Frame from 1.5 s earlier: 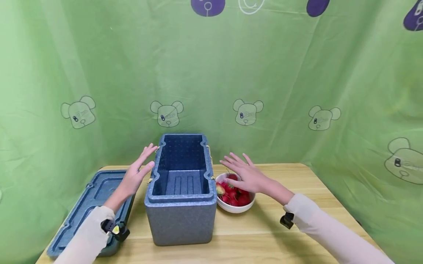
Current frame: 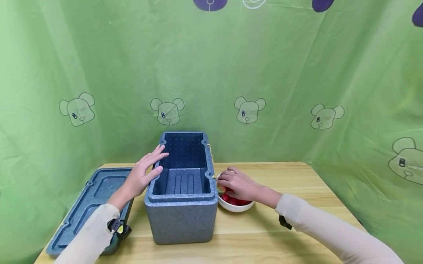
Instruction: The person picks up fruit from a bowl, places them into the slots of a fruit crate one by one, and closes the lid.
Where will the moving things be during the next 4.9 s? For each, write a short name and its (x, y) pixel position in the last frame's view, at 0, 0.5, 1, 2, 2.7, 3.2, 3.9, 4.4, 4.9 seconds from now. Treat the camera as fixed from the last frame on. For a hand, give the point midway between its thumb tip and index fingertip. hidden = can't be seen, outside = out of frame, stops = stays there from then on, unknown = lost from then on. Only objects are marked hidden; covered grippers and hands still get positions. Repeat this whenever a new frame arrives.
pale-topped strawberry with green leaves: (221, 188) (221, 188) (222, 187) (227, 176) (228, 155) (223, 142) (198, 143) (187, 155) (175, 166)
right hand: (233, 188) (235, 188) (232, 187) (238, 176) (240, 156) (235, 142) (211, 144) (199, 154) (187, 165)

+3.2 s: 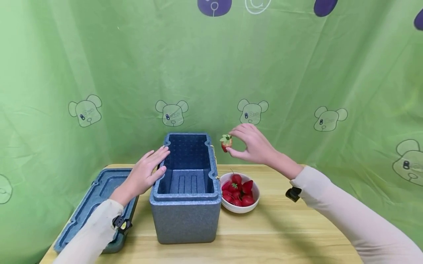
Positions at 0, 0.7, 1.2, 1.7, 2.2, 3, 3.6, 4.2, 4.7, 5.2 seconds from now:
pale-topped strawberry with green leaves: (226, 143) (202, 144) (191, 155) (179, 166) (176, 169) hidden hidden hidden hidden hidden
right hand: (238, 143) (214, 145) (202, 155) (191, 165) (187, 169) (187, 169) (192, 164) (202, 159) (222, 156) (244, 165)

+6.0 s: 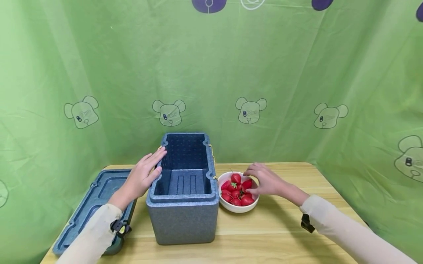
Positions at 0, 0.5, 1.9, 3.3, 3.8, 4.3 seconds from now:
red strawberry: (247, 186) (247, 185) (247, 181) (234, 156) (221, 146) (205, 147)
right hand: (255, 183) (256, 185) (256, 181) (243, 156) (231, 148) (215, 148)

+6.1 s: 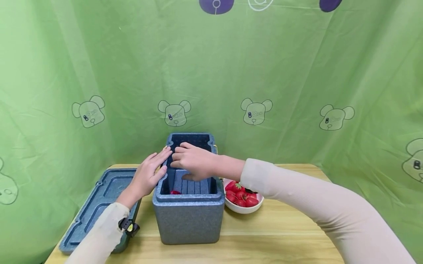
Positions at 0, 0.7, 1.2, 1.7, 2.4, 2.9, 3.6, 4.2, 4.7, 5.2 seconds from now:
right hand: (188, 172) (192, 168) (200, 162) (216, 154) (245, 158) (251, 172) (251, 179) stops

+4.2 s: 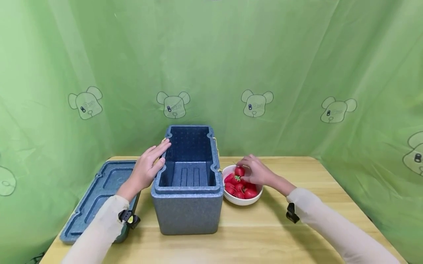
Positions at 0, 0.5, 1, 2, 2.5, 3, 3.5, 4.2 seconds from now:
red strawberry with thin stem: (239, 172) (240, 172) (240, 172) (245, 173) (247, 170) (243, 161) (240, 156) (232, 148)
right hand: (249, 172) (250, 172) (249, 172) (255, 174) (257, 171) (254, 162) (251, 157) (243, 149)

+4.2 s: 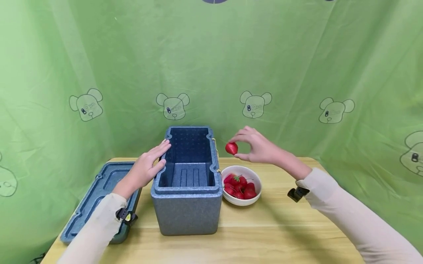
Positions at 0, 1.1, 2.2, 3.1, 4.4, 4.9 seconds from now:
red strawberry with thin stem: (231, 148) (202, 147) (189, 160) (187, 173) stops
right hand: (242, 150) (212, 150) (193, 162) (190, 162) (209, 151) (231, 148)

